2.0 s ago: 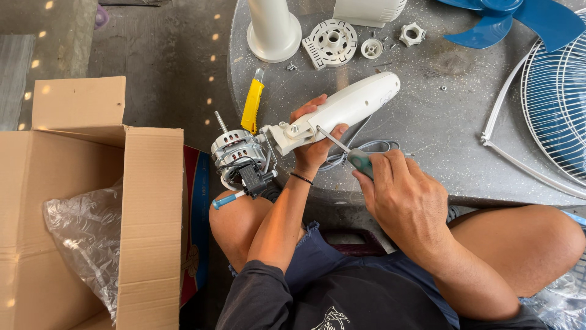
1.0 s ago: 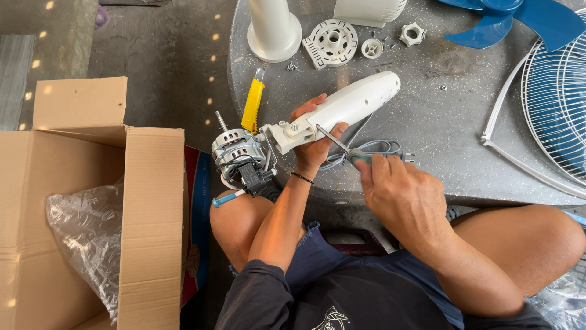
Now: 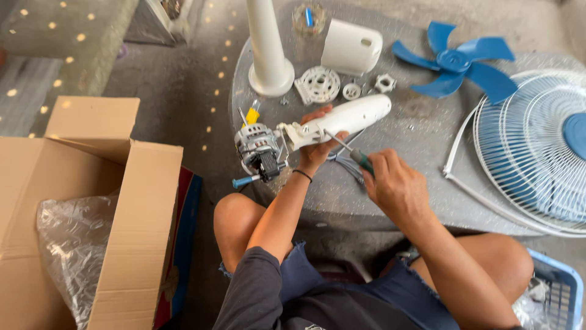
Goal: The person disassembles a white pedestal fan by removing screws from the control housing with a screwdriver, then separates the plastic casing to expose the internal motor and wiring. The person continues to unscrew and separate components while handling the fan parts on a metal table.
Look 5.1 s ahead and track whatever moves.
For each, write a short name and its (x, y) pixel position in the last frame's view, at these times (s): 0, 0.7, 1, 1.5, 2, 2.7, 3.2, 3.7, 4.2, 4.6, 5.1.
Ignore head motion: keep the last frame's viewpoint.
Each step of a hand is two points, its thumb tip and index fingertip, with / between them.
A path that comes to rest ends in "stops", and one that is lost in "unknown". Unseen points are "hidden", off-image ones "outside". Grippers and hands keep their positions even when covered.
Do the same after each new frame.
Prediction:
right hand: (363, 172)/(373, 160) (362, 173)/(379, 165) (360, 177)/(380, 164) (359, 177)/(382, 159) (360, 172)/(379, 166) (363, 172)/(376, 156) (369, 169)/(372, 153) (363, 168)/(367, 152) (360, 165)/(356, 149) (360, 165)/(359, 149) (371, 170)/(355, 153)

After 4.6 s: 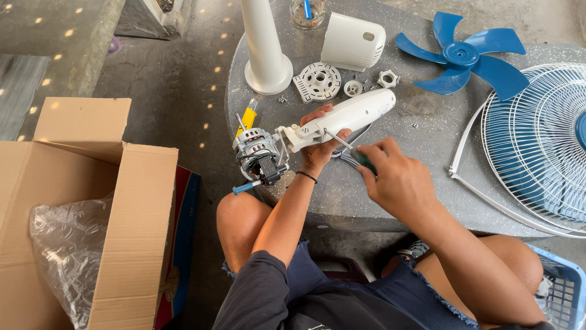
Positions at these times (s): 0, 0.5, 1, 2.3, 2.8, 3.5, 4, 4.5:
white fan control housing with motor: (327, 124) (328, 125) (329, 128) (279, 153) (278, 152) (276, 150) (278, 147) (287, 147)
green-handled screwdriver: (357, 156) (357, 155) (362, 156) (376, 125) (374, 124) stops
small metal screw: hidden hidden hidden hidden (287, 101) (329, 107) (363, 133) (358, 128)
left hand: (347, 134)/(322, 113) (348, 135)/(323, 115) (345, 138)/(322, 116) (293, 157)/(272, 144) (294, 153)/(273, 141) (290, 152)/(270, 141) (284, 152)/(266, 138) (283, 154)/(264, 138)
right hand: (362, 168)/(360, 151) (373, 172)/(357, 155) (385, 179)/(370, 154) (384, 135)/(388, 122) (290, 108)/(290, 99) (331, 106)/(332, 103) (368, 134)/(367, 130) (360, 130)/(361, 127)

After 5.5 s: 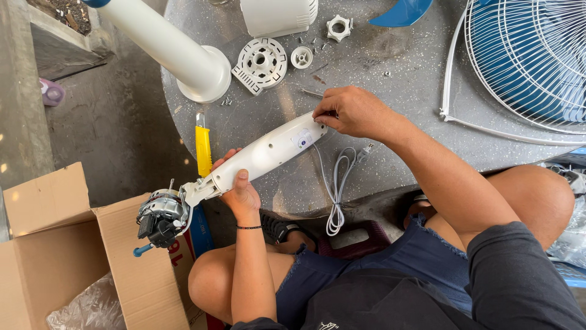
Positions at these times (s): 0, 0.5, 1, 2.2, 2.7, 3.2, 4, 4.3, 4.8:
green-handled screwdriver: (320, 95) (320, 95) (320, 95) (355, 135) (343, 138) (340, 132) (330, 126) (331, 123) (324, 127)
right hand: (319, 122)/(317, 117) (332, 116)/(326, 115) (372, 129)/(378, 95) (376, 151)/(373, 132) (365, 151)/(364, 136) (365, 157)/(350, 133) (344, 144)/(345, 127) (341, 142)/(347, 117) (344, 144)/(336, 124)

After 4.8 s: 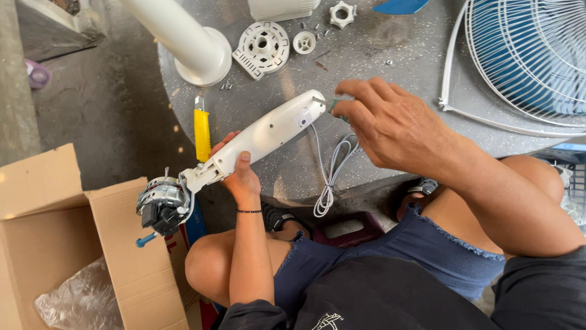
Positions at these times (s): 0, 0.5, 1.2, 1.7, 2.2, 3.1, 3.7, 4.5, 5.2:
green-handled screwdriver: (335, 107) (326, 115) (329, 116) (319, 115) (317, 119) (324, 111) (327, 108) (329, 106) (329, 102)
right hand: (352, 128)/(346, 107) (344, 131)/(354, 104) (353, 133)/(372, 111) (346, 126)/(338, 115) (341, 132)/(332, 113) (342, 126)/(351, 104) (345, 123)/(365, 108) (345, 109)/(354, 104) (345, 105)/(361, 99)

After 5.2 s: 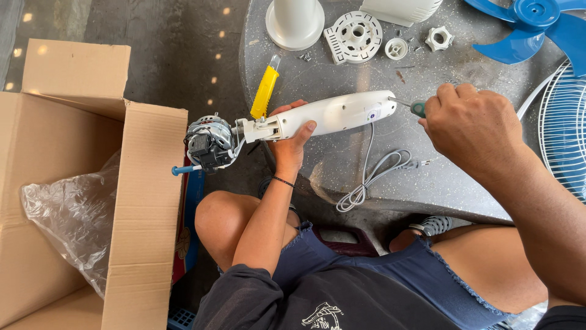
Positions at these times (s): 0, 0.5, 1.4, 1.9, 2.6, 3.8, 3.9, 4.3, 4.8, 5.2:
green-handled screwdriver: (418, 109) (420, 108) (418, 106) (416, 105) (416, 104) (421, 111) (422, 112) (423, 109) (427, 111) (409, 154)
right hand: (434, 117)/(452, 118) (426, 121)/(455, 118) (425, 121)/(448, 112) (431, 113)/(443, 112) (424, 122)/(434, 107) (445, 134)/(446, 117) (441, 134)/(446, 115) (453, 131)/(448, 113) (449, 133)/(460, 110) (430, 180)/(458, 165)

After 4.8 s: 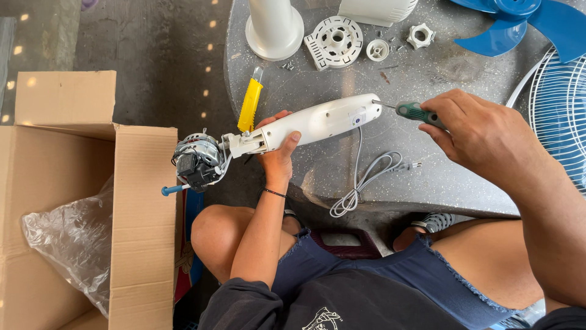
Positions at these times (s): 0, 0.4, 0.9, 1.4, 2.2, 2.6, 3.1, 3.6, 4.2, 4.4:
white fan control housing with motor: (286, 129) (286, 130) (287, 128) (290, 132) (322, 182) (320, 191) (285, 181) (278, 178) (260, 185) (250, 189)
green-handled screwdriver: (406, 110) (392, 154) (448, 125) (437, 129) (435, 122) stops
left hand: (298, 136)/(274, 119) (299, 139)/(273, 121) (273, 141)/(258, 115) (278, 146)/(261, 118) (288, 172)/(278, 165) (305, 184)/(286, 175) (287, 187)/(265, 162) (281, 174)/(263, 159) (262, 188)/(246, 175) (264, 186)/(243, 177)
right hand: (425, 132)/(432, 109) (411, 179)/(435, 162) (470, 143)/(492, 139) (438, 150)/(465, 132) (440, 205)/(423, 164) (461, 163)/(424, 158) (387, 148)/(373, 154) (376, 147)/(362, 158) (343, 132)/(339, 145) (328, 106)/(332, 103)

